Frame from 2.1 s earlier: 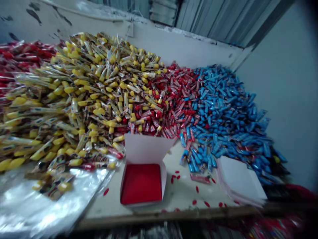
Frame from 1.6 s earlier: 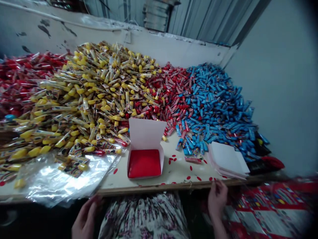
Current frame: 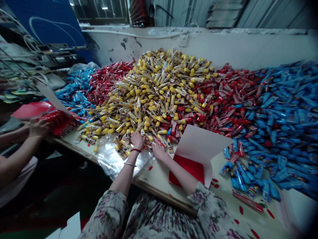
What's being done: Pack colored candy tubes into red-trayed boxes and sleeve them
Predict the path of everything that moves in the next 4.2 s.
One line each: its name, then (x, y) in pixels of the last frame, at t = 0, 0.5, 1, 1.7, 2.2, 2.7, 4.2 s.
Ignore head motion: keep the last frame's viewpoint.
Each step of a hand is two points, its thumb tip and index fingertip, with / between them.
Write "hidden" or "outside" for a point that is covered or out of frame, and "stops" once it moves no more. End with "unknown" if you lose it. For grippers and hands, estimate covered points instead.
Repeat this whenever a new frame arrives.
yellow candy tube: hidden hidden hidden (199, 163) (191, 159) (186, 155) (184, 153)
yellow candy tube: hidden hidden hidden (209, 185) (200, 179) hidden (184, 163)
left hand: (146, 135)/(141, 132) (131, 136)/(132, 133) (140, 140)/(142, 140) (178, 157)/(178, 152) (175, 159)/(179, 157) (177, 155)/(179, 156) (174, 162)/(176, 162)
right hand: (154, 151)/(152, 146) (157, 136)/(156, 137) (152, 140)/(153, 136) (206, 168)/(202, 162) (192, 162)/(187, 156) (190, 155)/(183, 156) (187, 166)/(183, 164)

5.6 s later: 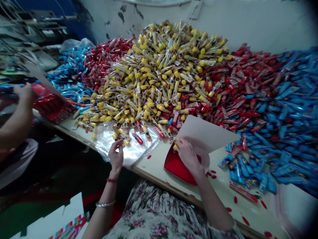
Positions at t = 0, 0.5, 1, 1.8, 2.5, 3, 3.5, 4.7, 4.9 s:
yellow candy tube: (176, 147) (185, 150) stops
yellow candy tube: hidden (125, 139) (123, 143) (128, 150) (164, 159) (169, 156) hidden hidden hidden
yellow candy tube: hidden hidden hidden hidden (190, 163) (184, 161) (186, 162) (185, 158) (184, 158)
yellow candy tube: hidden hidden hidden hidden (201, 173) (195, 171) (190, 169) hidden hidden
left hand: (121, 144)/(123, 140) (129, 138)/(111, 133) (128, 145)/(120, 139) (129, 153)/(126, 148) (156, 162)/(157, 159) (165, 156)/(162, 155) unknown
right hand: (178, 147)/(175, 146) (155, 138)/(155, 135) (148, 141)/(149, 136) (125, 135)/(122, 131) (194, 167)/(193, 164) (189, 163)/(180, 160) (187, 165)/(187, 152) (187, 160)/(184, 157) (187, 159)/(183, 157)

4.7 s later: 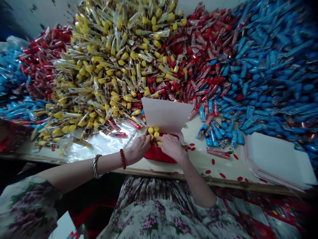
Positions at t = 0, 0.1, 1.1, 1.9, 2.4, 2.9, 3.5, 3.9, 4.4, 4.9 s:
yellow candy tube: hidden hidden hidden hidden hidden (138, 145) (144, 150) (145, 149) (145, 148) (146, 147)
yellow candy tube: hidden hidden hidden hidden hidden (167, 146) (162, 152) (154, 149) (144, 146) (153, 148)
left hand: (145, 144)/(146, 147) (145, 144)/(146, 147) (147, 145)/(150, 142) (149, 145)/(151, 142) (151, 142)/(153, 141) (135, 144)/(132, 139) (144, 155)/(148, 151) (146, 149)/(151, 147) (87, 138)/(70, 139) (104, 142)/(100, 134)
right hand: (161, 143)/(158, 142) (160, 143)/(158, 142) (157, 143)/(157, 140) (155, 144)/(155, 141) (157, 144)/(154, 141) (156, 144)/(158, 138) (163, 153)/(160, 149) (156, 150)/(151, 150) (135, 147)/(133, 142) (96, 130)/(94, 123)

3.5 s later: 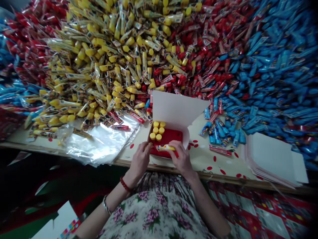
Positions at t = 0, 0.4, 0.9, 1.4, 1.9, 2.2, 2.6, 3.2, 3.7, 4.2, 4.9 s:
yellow candy tube: (166, 148) (157, 145) (144, 141) (156, 142) stops
yellow candy tube: hidden hidden hidden (89, 140) (88, 143) (95, 142) (104, 141) (144, 149) (150, 151) hidden hidden
yellow candy tube: hidden hidden hidden hidden hidden (118, 133) (137, 161) (168, 152) (164, 152) (161, 151) (160, 150)
left hand: (149, 150)/(153, 146) (151, 144)/(155, 142) (89, 130)/(70, 130) (106, 135)/(101, 127) (93, 138)/(89, 139) (100, 139)/(99, 130) (102, 145)/(103, 140) (141, 153)/(151, 150) (146, 159)/(151, 157) (147, 155)/(151, 155) (149, 155)/(152, 156)
right hand: (170, 149)/(167, 145) (161, 145)/(156, 145) (142, 142)/(140, 136) (97, 122)/(95, 114) (113, 135)/(113, 123) (121, 129)/(117, 128) (136, 163)/(132, 154) (169, 153)/(169, 149) (160, 153)/(162, 150) stops

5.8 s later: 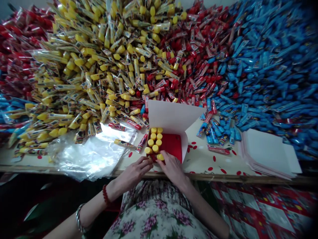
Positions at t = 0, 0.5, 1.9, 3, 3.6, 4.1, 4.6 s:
yellow candy tube: (150, 158) (149, 158) hidden (139, 154) stops
yellow candy tube: (160, 157) (160, 155) (148, 152) stops
red candy tube: hidden hidden hidden (202, 129) (198, 127) (195, 124) (227, 141)
red candy tube: hidden hidden hidden (181, 133) (189, 137) (196, 141) (190, 137)
left hand: (142, 169)/(154, 168) (151, 169)/(157, 158) (151, 167)/(158, 162) (196, 135)/(196, 137) (201, 142)/(203, 142) (196, 139)/(193, 131) (199, 149)/(202, 148)
right hand: (158, 160)/(159, 157) (160, 158)/(162, 147) (171, 103)/(173, 101) (205, 134)/(205, 131) (194, 115)/(191, 110) (197, 129)/(197, 125) (239, 141)/(236, 141)

